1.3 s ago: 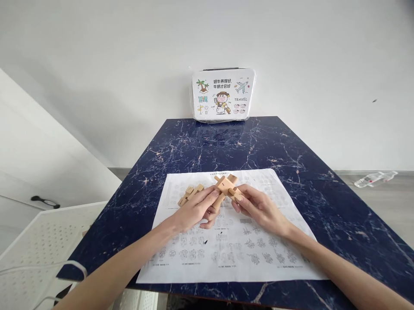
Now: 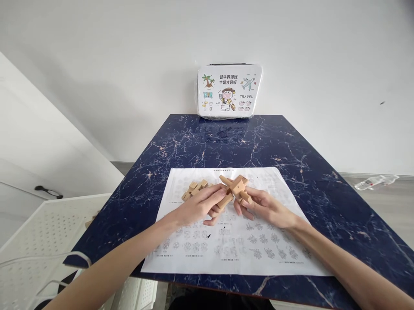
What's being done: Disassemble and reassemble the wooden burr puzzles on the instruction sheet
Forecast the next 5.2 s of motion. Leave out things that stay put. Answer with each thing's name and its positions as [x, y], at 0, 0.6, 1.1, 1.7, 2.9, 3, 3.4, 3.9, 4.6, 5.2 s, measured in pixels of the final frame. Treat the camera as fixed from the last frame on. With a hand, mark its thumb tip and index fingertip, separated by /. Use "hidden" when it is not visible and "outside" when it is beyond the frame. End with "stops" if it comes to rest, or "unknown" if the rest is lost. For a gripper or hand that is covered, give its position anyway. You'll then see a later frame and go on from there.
darker wooden cross burr puzzle: [234, 189] [234, 182] [234, 181] [277, 165] stops
light notched wooden puzzle piece: [187, 195] [187, 195] [187, 195] hidden [206, 199] [206, 198] [207, 191] [215, 176] [222, 185] [224, 189]
light notched wooden puzzle piece: [202, 184] [202, 184] [202, 184] [202, 184] [202, 184] [202, 184] [228, 192] [244, 181] [229, 187] [227, 193]
left hand: [228, 192]/[230, 202] [227, 189]/[227, 202] [225, 185]/[229, 198] [221, 176]/[223, 189] [208, 222]/[220, 177] [208, 222]/[219, 180] [215, 213]/[217, 180] [222, 191]/[216, 168] [232, 200]/[223, 177] [234, 206]/[227, 180]
right hand: [241, 201]/[233, 207] [240, 189]/[236, 188] [240, 188]/[236, 197] [263, 165]/[264, 167] [220, 215]/[220, 185] [220, 213]/[219, 184] [225, 204]/[228, 185] [246, 178]/[238, 184] [236, 190]/[233, 193] [232, 198]/[232, 200]

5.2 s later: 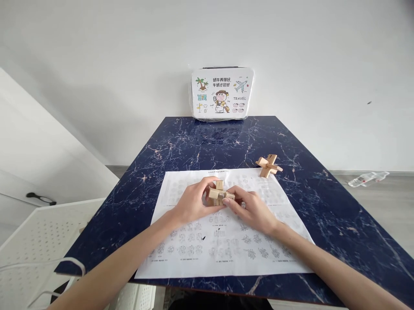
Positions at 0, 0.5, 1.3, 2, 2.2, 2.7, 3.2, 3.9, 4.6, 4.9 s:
light notched wooden puzzle piece: [217, 191] [222, 200] [225, 200] [223, 199] [223, 199] [222, 198] [206, 176] [207, 177] [209, 178] [211, 179]
light notched wooden puzzle piece: [220, 195] [219, 195] [222, 193] [219, 191] [219, 191] [218, 190] [204, 170] [206, 172] [208, 173] [209, 174]
light notched wooden puzzle piece: [211, 196] [211, 196] [211, 196] [211, 196] [211, 196] [211, 196] [211, 196] [211, 196] [216, 207] [222, 182]
left hand: [228, 207]/[220, 182] [229, 213]/[226, 186] [234, 219]/[224, 188] [232, 217]/[223, 185] [231, 217]/[224, 186] [231, 215]/[222, 184] [217, 185]/[203, 167] [219, 187]/[205, 168] [221, 189]/[207, 168] [222, 192]/[209, 170]
right hand: [225, 199]/[226, 202] [228, 190]/[238, 212] [232, 183]/[241, 214] [228, 190]/[228, 197] [228, 190]/[229, 197] [228, 189]/[228, 194] [221, 205]/[220, 198] [217, 217]/[206, 197] [221, 208]/[214, 205] [228, 187]/[227, 187]

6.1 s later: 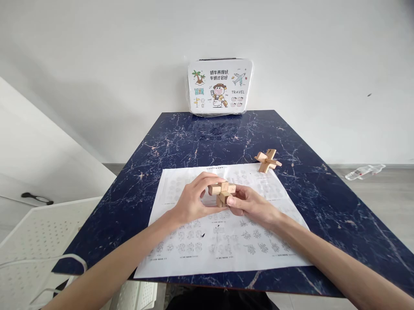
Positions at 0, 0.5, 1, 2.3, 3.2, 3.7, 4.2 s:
light notched wooden puzzle piece: [222, 195] [220, 194] [225, 178] [257, 174] stops
light notched wooden puzzle piece: [222, 189] [219, 188] [225, 177] [257, 174] stops
light notched wooden puzzle piece: [225, 197] [223, 190] [225, 180] [257, 174] stops
left hand: [230, 209]/[226, 183] [229, 210]/[221, 179] [224, 197]/[217, 166] [220, 202]/[216, 207] [221, 203]/[220, 207] stops
right hand: [225, 201]/[222, 200] [227, 189]/[227, 197] [233, 177]/[233, 194] [221, 198]/[218, 200] [223, 194]/[223, 198] [225, 196]/[224, 197] [229, 196]/[225, 196]

